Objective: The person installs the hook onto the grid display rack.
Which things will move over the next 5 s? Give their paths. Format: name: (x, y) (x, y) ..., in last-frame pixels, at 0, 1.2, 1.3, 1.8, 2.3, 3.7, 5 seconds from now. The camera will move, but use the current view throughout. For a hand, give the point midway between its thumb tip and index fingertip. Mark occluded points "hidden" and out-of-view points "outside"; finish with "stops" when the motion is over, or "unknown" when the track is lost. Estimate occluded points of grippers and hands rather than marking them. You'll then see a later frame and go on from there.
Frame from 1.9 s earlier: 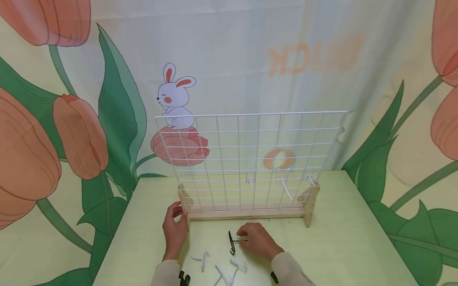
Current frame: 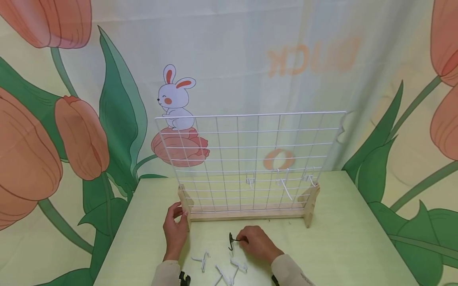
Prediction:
black metal hook: (232, 240) (229, 227) (229, 226) (228, 218) (226, 208) (218, 187) (215, 180)
right hand: (238, 234) (233, 222) (233, 221) (234, 214) (232, 205) (222, 184) (215, 180)

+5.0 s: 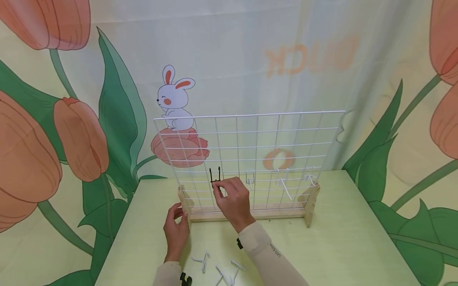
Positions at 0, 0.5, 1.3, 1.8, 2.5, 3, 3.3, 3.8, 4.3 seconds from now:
right hand: (215, 181) (214, 182) (214, 185) (217, 189) (225, 212) (239, 236) (244, 242) (244, 252) (244, 256)

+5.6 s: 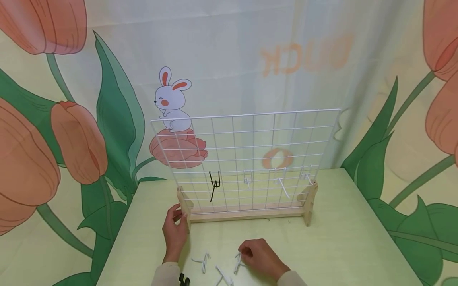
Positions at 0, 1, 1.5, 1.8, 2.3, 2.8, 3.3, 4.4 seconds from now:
white metal hook: (238, 263) (238, 264) (238, 264) (238, 265) (239, 264) (240, 260) (238, 254) (225, 223)
right hand: (240, 245) (242, 255) (242, 256) (241, 256) (242, 252) (242, 247) (240, 239) (227, 216)

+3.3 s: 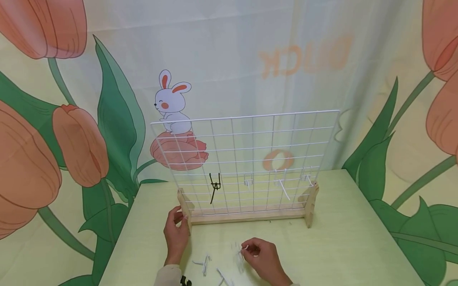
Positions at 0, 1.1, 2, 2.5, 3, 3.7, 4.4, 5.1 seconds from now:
white metal hook: (239, 256) (226, 225) (199, 204) (187, 190) (179, 183) (176, 177) (177, 183) (179, 187)
right hand: (240, 241) (227, 217) (203, 197) (192, 187) (184, 181) (180, 176) (179, 182) (180, 186)

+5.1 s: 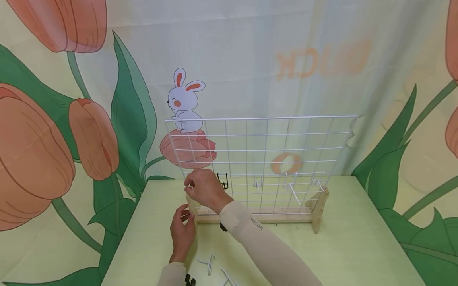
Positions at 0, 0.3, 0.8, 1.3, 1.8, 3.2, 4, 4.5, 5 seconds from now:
right hand: (189, 184) (190, 186) (190, 185) (190, 185) (198, 192) (229, 255) (232, 269) (235, 268) (237, 261)

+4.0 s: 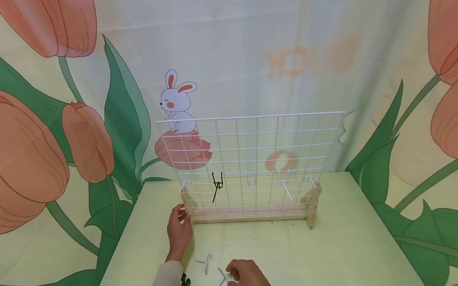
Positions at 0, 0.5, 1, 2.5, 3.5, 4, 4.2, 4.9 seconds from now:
white metal hook: (225, 276) (227, 277) (228, 273) (227, 271) (226, 272) (227, 272) (229, 271) (237, 268)
right hand: (228, 266) (232, 265) (233, 259) (235, 263) (233, 268) (235, 262) (234, 260) (239, 252)

